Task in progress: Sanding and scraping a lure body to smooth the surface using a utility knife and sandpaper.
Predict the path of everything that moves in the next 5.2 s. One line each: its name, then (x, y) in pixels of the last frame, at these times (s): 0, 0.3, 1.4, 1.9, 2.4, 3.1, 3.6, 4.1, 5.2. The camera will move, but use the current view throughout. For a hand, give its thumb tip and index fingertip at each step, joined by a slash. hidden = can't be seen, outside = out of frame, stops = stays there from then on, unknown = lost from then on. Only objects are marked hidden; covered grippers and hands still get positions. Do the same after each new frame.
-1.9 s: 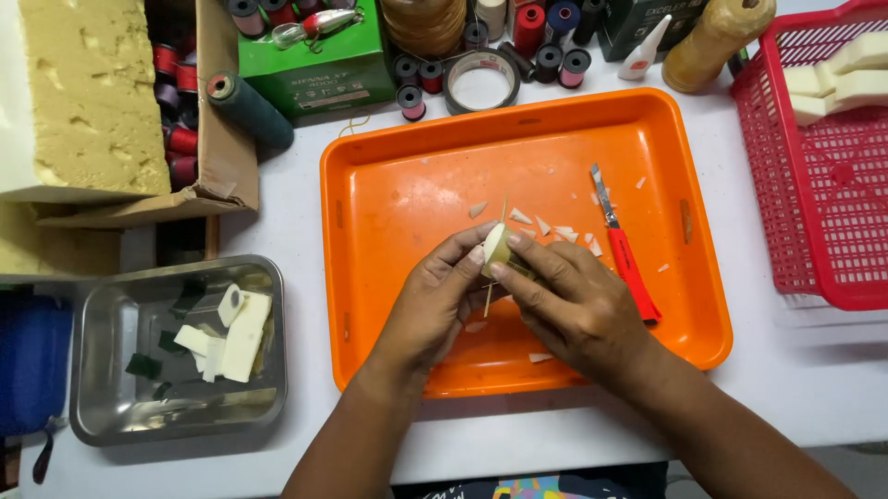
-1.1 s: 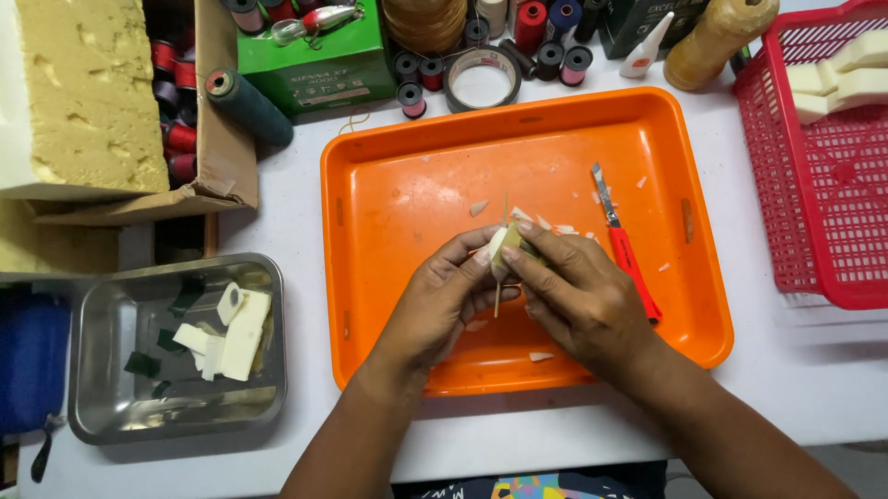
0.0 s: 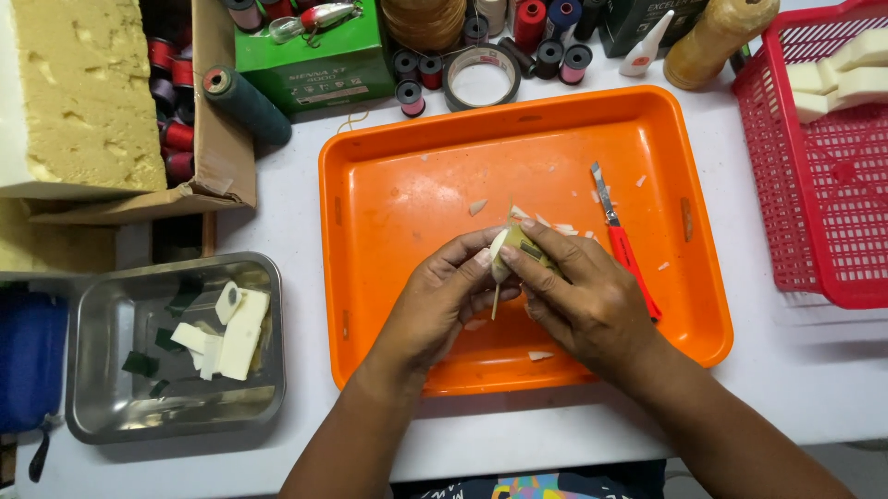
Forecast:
folded tan sandpaper: (520, 245) (514, 257) (515, 251) (517, 251) (525, 234) (521, 239) (503, 261) (502, 258) (517, 243)
right hand: (527, 283)/(502, 250) (525, 292)/(494, 270) (527, 287)/(501, 259) (524, 286)/(498, 261) (534, 278)/(512, 244) (527, 282)/(503, 250) (520, 299)/(491, 274) (520, 295)/(492, 270) (529, 284)/(504, 253)

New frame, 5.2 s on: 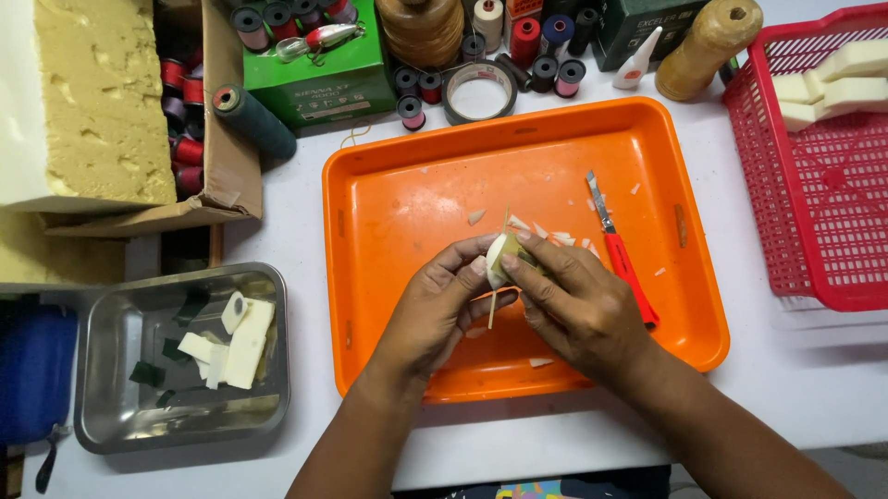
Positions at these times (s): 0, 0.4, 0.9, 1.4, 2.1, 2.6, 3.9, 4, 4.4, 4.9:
folded tan sandpaper: (513, 251) (509, 257) (504, 267) (504, 264) (502, 265) (497, 268) (499, 268) (507, 260) (494, 270) (506, 261)
right hand: (525, 291)/(501, 261) (521, 295)/(495, 268) (520, 302)/(492, 280) (516, 300)/(491, 273) (519, 300)/(493, 276) (517, 301)/(488, 279) (518, 302)/(495, 281) (525, 293)/(502, 270) (514, 306)/(490, 287) (523, 294)/(497, 271)

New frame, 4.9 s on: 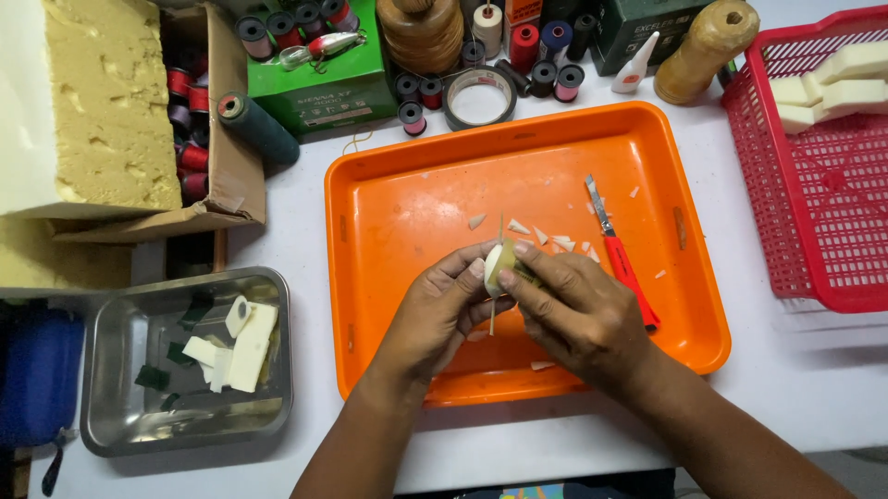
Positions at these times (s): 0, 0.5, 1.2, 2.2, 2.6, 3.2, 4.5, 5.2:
folded tan sandpaper: (508, 263) (509, 260) (501, 271) (521, 250) (501, 272) stops
right hand: (525, 297)/(498, 274) (527, 296)/(502, 274) (522, 303)/(495, 282) (535, 288)/(513, 257) (521, 306)/(495, 282) stops

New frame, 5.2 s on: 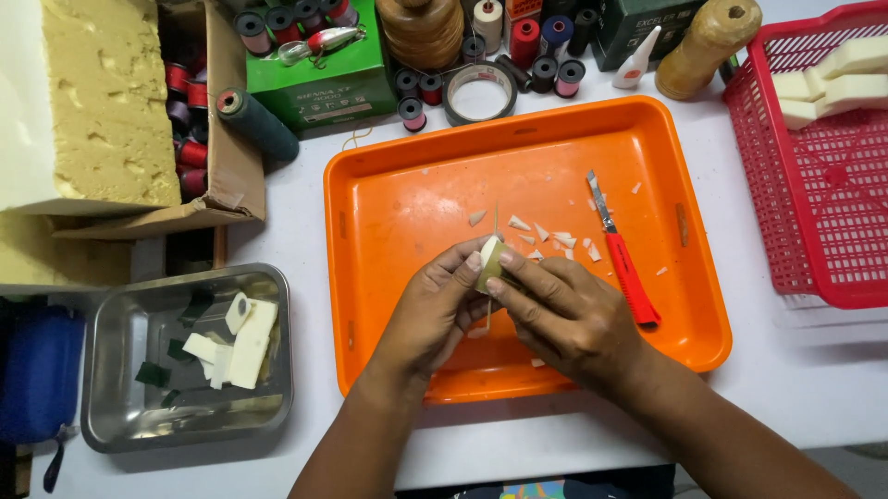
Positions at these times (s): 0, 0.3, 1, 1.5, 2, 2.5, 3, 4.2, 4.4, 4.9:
white foam lure body on a thin stick: (488, 256) (503, 272) (503, 270) (491, 257) (494, 258) (503, 268) (497, 264) (498, 266) (492, 263) (499, 267)
folded tan sandpaper: (494, 269) (517, 243) (517, 240) (496, 266) (502, 261) (519, 239) (509, 247) (507, 247) (499, 254) (509, 243)
right hand: (519, 302)/(489, 283) (532, 278)/(512, 250) (535, 277)/(514, 249) (519, 300)/(492, 281) (519, 297)/(495, 273) (540, 277)/(520, 246) (527, 283)/(510, 246) (526, 283)/(502, 254) (516, 288)/(496, 262) (528, 278)/(507, 250)

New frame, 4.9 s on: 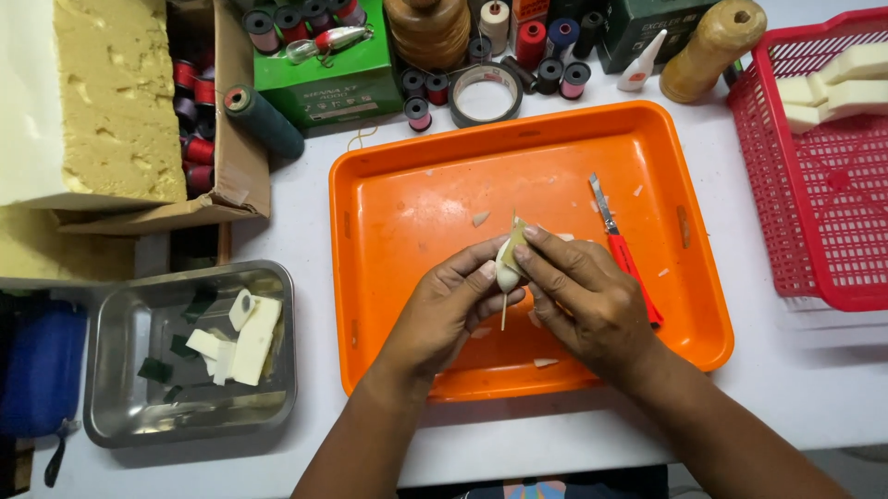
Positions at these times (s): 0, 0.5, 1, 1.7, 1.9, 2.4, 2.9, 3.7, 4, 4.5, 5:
folded tan sandpaper: (516, 244) (505, 256) (502, 262) (503, 265) (513, 253) (502, 263) (520, 243) (514, 246) (503, 260) (505, 258) (517, 245)
right hand: (535, 279)/(515, 251) (525, 291)/(501, 269) (521, 295)/(496, 273) (525, 296)/(496, 276) (531, 284)/(507, 261) (524, 298)/(498, 276) (539, 277)/(516, 251) (531, 282)/(508, 255) (523, 296)/(500, 274) (523, 294)/(500, 272) (535, 278)/(512, 252)

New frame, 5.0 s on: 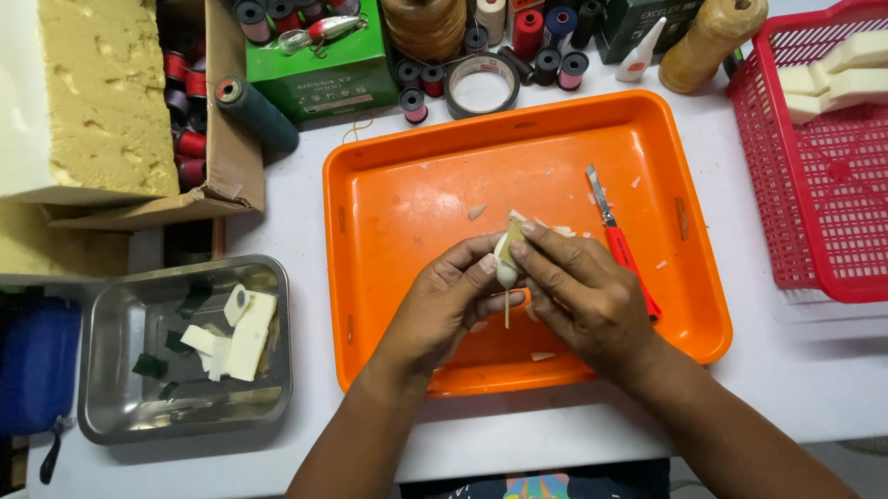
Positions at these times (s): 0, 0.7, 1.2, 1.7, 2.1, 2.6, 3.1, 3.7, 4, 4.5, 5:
white foam lure body on a thin stick: (504, 262) (503, 259) (504, 259) (492, 246) (504, 260) (506, 264) (508, 264) (503, 261) (490, 247) (496, 246) (499, 250)
folded tan sandpaper: (515, 240) (514, 239) (514, 240) (499, 254) (517, 236) (515, 238) (518, 235) (511, 243) (496, 259) (503, 252) (511, 248)
right hand: (533, 273)/(510, 247) (534, 270)/(511, 243) (532, 275)/(509, 247) (518, 292)/(494, 269) (533, 272)/(512, 243) (534, 274)/(515, 243) (535, 272)/(515, 241) (530, 276)/(505, 248) (517, 294)/(490, 275) (520, 288)/(497, 263) (530, 281)/(506, 255)

